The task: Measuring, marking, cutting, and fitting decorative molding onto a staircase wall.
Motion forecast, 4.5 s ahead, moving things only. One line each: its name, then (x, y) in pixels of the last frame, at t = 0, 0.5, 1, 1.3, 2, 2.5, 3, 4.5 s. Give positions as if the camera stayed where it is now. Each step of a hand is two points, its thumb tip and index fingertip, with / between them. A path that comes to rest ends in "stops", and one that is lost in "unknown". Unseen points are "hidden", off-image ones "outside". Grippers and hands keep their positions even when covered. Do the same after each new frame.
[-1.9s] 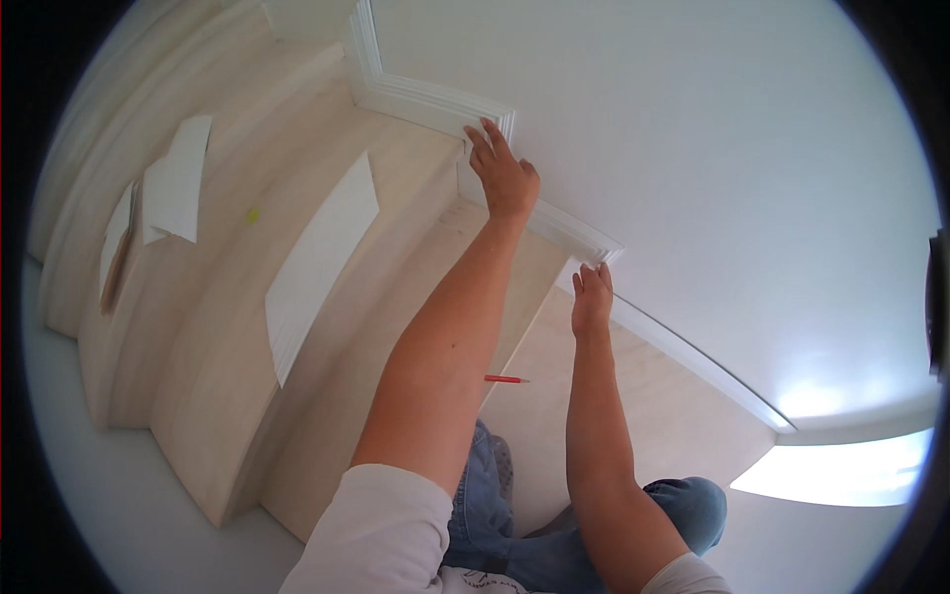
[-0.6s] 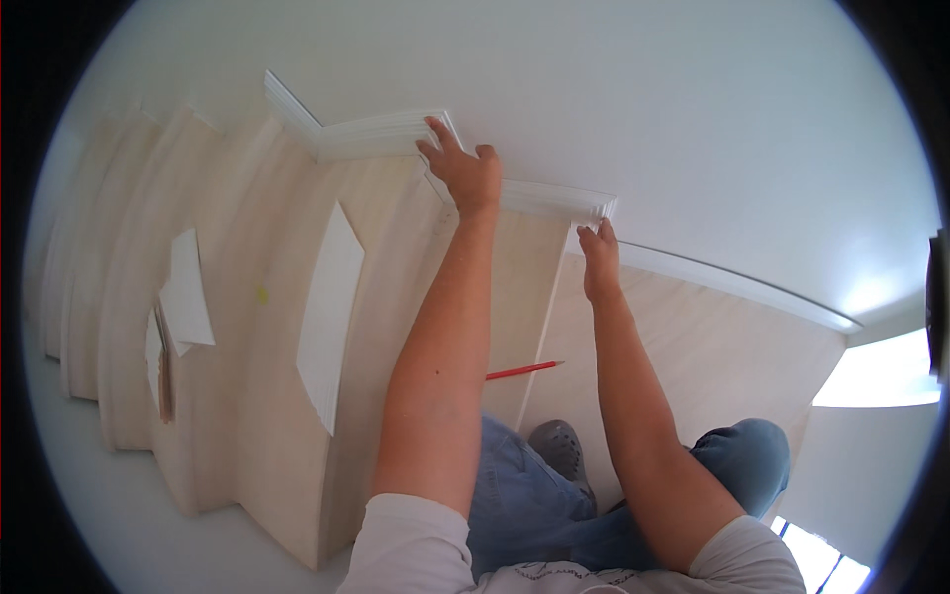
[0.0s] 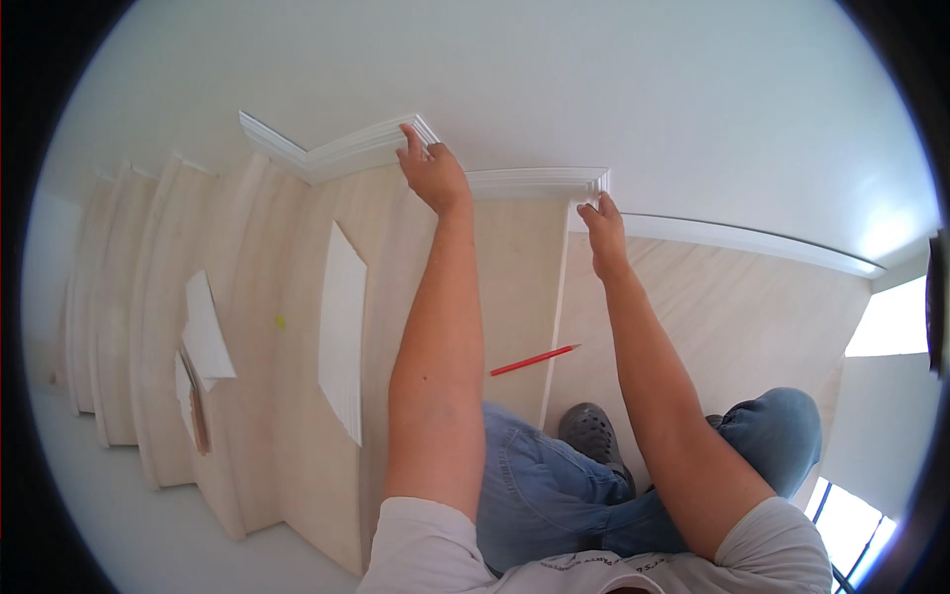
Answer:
notched white molding piece: (592, 198) (586, 191) (583, 193) (578, 189) (567, 182) (568, 182) (569, 191) (569, 191)
left hand: (434, 144)/(402, 124) (470, 157)/(402, 122) (455, 160)/(394, 134) (436, 172)/(394, 174) (551, 190)/(526, 198) stops
right hand: (583, 204)/(598, 192) (585, 200)/(598, 189) (587, 206)/(602, 192) (584, 210)/(598, 194) (599, 209)/(589, 183) (604, 210)/(592, 188) (610, 230)/(603, 219) (603, 212)/(608, 224)

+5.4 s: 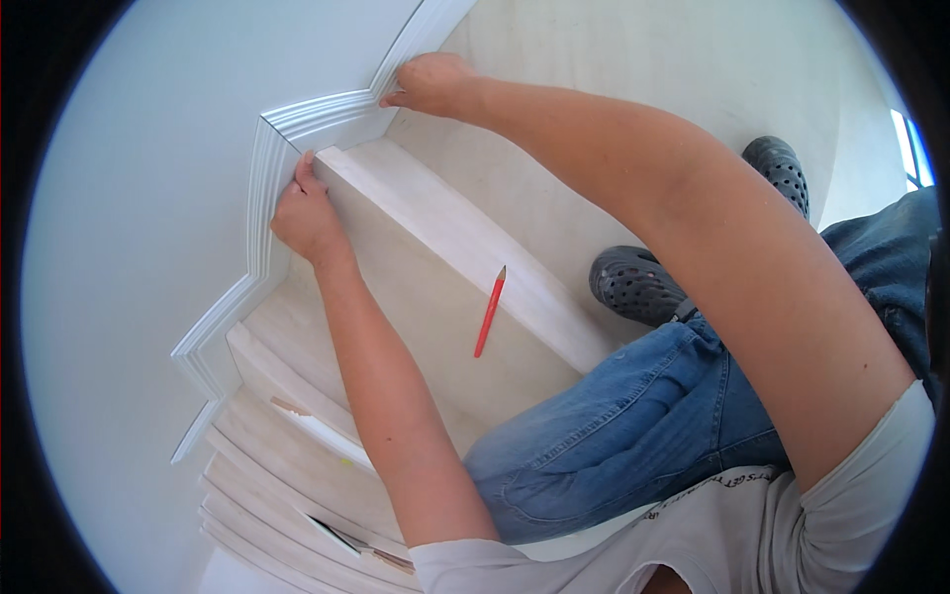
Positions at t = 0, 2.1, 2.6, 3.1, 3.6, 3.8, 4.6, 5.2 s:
red pencil: (490, 312) (490, 312) (490, 312) (490, 312) (497, 320) (449, 324) (410, 160) (398, 169)
left hand: (309, 150)/(320, 187) (296, 103)/(295, 167) (292, 106)/(296, 164) (291, 107)/(293, 169) stops
right hand: (384, 102)/(419, 92) (380, 109)/(412, 95) (413, 100)/(415, 95) (437, 226)/(445, 218) (497, 347)/(498, 332) (461, 298)/(462, 288) (442, 155)/(421, 157) (422, 164)/(404, 162)

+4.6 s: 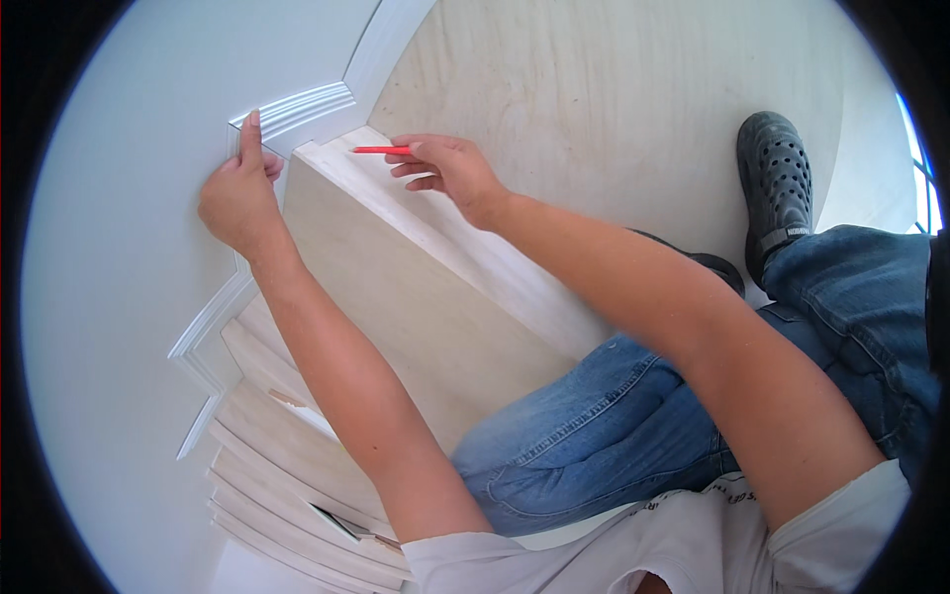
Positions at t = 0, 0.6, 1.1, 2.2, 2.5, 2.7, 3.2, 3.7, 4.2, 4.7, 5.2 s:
notched white molding piece: (300, 117) (301, 117) (301, 118) (328, 139) (375, 91) (394, 46) hidden hidden hidden hidden (875, 470)
red pencil: (389, 150) (379, 160) (428, 159) (428, 159) (428, 159) (428, 159) (428, 159) (428, 159) hidden hidden hidden
left hand: (261, 113)/(270, 170) (262, 113)/(269, 172) (265, 116)/(276, 168) (276, 150)/(279, 175) (271, 166)/(300, 171) (418, 200)/(416, 207) (449, 219)/(439, 231) (453, 95)/(435, 103) (646, 35)/(615, 41) unknown
right hand: (416, 144)/(397, 147) (398, 154)/(382, 153) (410, 122)/(398, 115) (340, 120)/(328, 111) (383, 79)/(385, 72) outside unknown

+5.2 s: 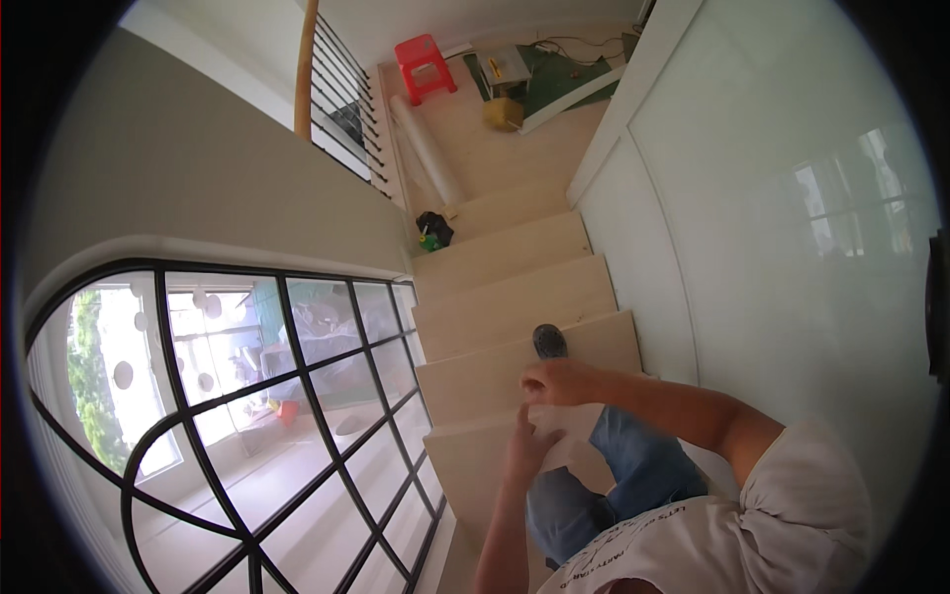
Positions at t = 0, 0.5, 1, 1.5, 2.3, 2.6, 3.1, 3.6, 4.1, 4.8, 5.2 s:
notched white molding piece: (531, 404) (444, 188) (437, 155) (451, 86) (470, 73) (475, 69) stops
left hand: (560, 433)/(521, 402) (445, 204)/(420, 197) (431, 157)/(414, 156) (448, 86)/(435, 85) (467, 71)/(459, 69) (478, 65)/(468, 65) stops
right hand: (536, 399)/(532, 387) (595, 189)/(596, 192) (572, 189)/(573, 190) (566, 132)/(565, 137) (543, 76)/(544, 78) (512, 50)/(512, 49) (494, 47)/(497, 50) (506, 45)/(507, 45) (510, 52)/(512, 49) stops

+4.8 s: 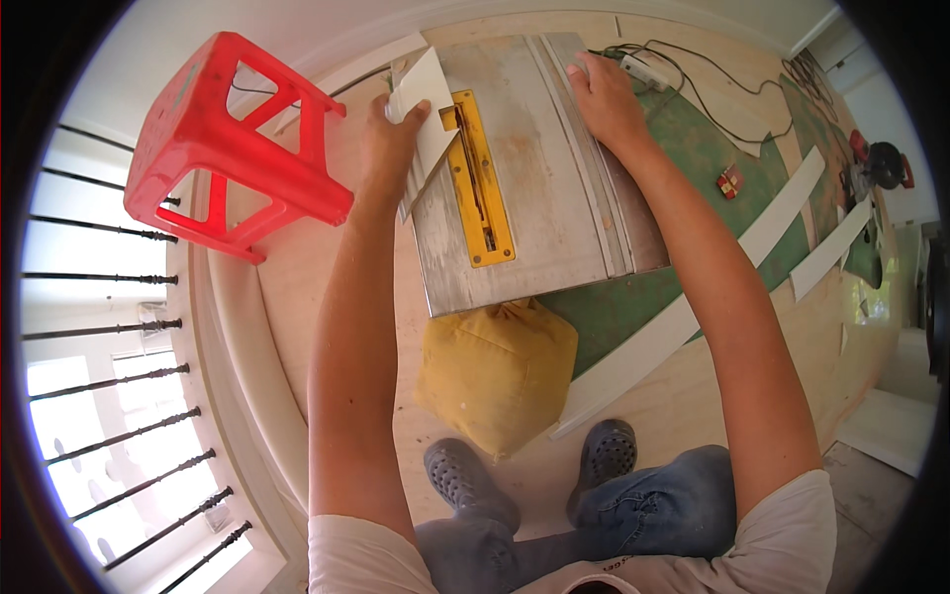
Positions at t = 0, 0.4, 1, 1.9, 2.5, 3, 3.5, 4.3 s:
notched white molding piece: (422, 126) (421, 132) (425, 140) (424, 142) (427, 146) (427, 156) (431, 169) (438, 196)
left hand: (429, 101)/(392, 98) (431, 108)/(394, 104) (433, 118)/(396, 111) (431, 121)/(396, 113) (433, 122)/(396, 113) (432, 136)/(396, 125) (432, 149)/(397, 136) (440, 180)/(401, 160)

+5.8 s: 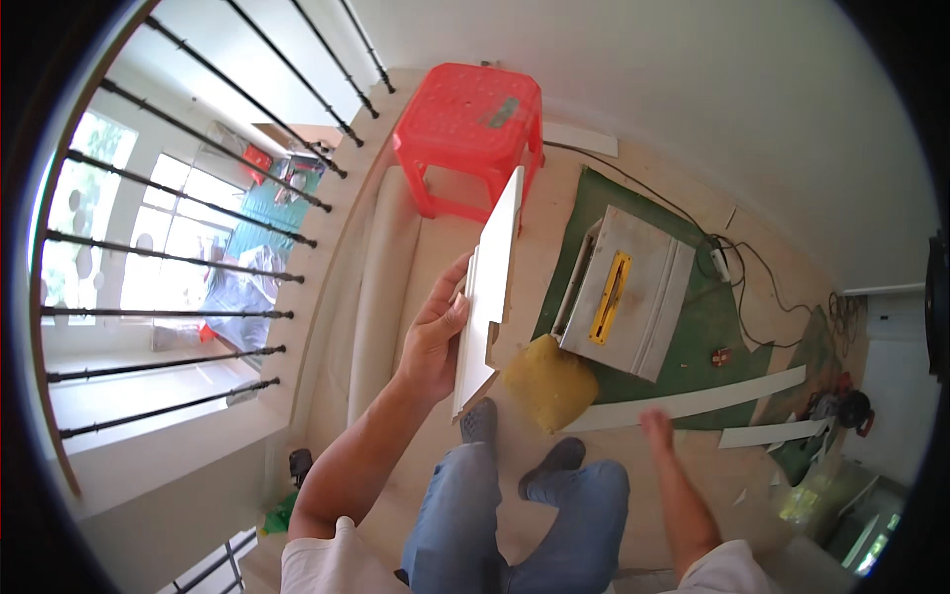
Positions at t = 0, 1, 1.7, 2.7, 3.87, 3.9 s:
notched white molding piece: (490, 290) hidden outside hidden hidden hidden

